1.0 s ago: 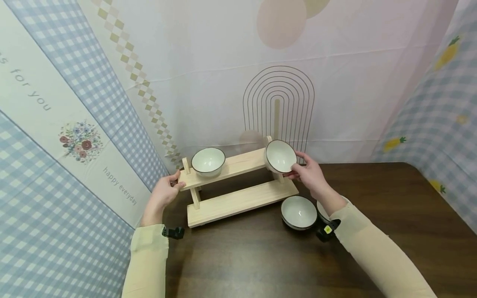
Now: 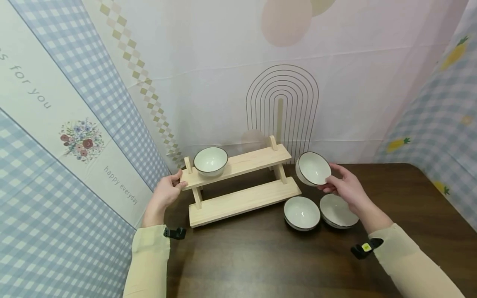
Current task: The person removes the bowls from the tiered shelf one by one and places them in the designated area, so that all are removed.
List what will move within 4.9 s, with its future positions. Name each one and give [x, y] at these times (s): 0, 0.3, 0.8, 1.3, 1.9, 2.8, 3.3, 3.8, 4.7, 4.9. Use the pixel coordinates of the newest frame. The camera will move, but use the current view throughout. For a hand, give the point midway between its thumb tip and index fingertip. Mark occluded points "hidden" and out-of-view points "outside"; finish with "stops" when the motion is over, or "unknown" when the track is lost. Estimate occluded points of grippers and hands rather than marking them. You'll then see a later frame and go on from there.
white bowl with dark rim: [313, 170] [322, 173] [337, 184] [359, 195] [374, 200] [379, 213] [380, 216] [378, 212] stops
right hand: [329, 171] [338, 175] [354, 186] [374, 197] [388, 205] [394, 213] [396, 215] [395, 212] stops

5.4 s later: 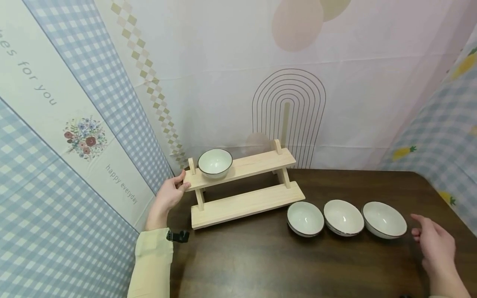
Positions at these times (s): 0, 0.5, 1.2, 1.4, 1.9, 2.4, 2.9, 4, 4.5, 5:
right hand: [416, 214] [408, 207] [353, 188] [336, 183] [295, 187] [266, 183] [248, 166] [229, 157] stops

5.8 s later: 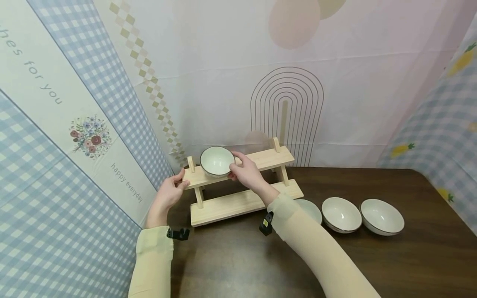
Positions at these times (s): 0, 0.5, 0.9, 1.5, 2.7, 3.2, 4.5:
white bowl with dark rim: [218, 161] [220, 162] [222, 162] [223, 168] [256, 185] [284, 178] hidden
right hand: [232, 159] [235, 160] [237, 160] [238, 168] [271, 183] [300, 178] unknown

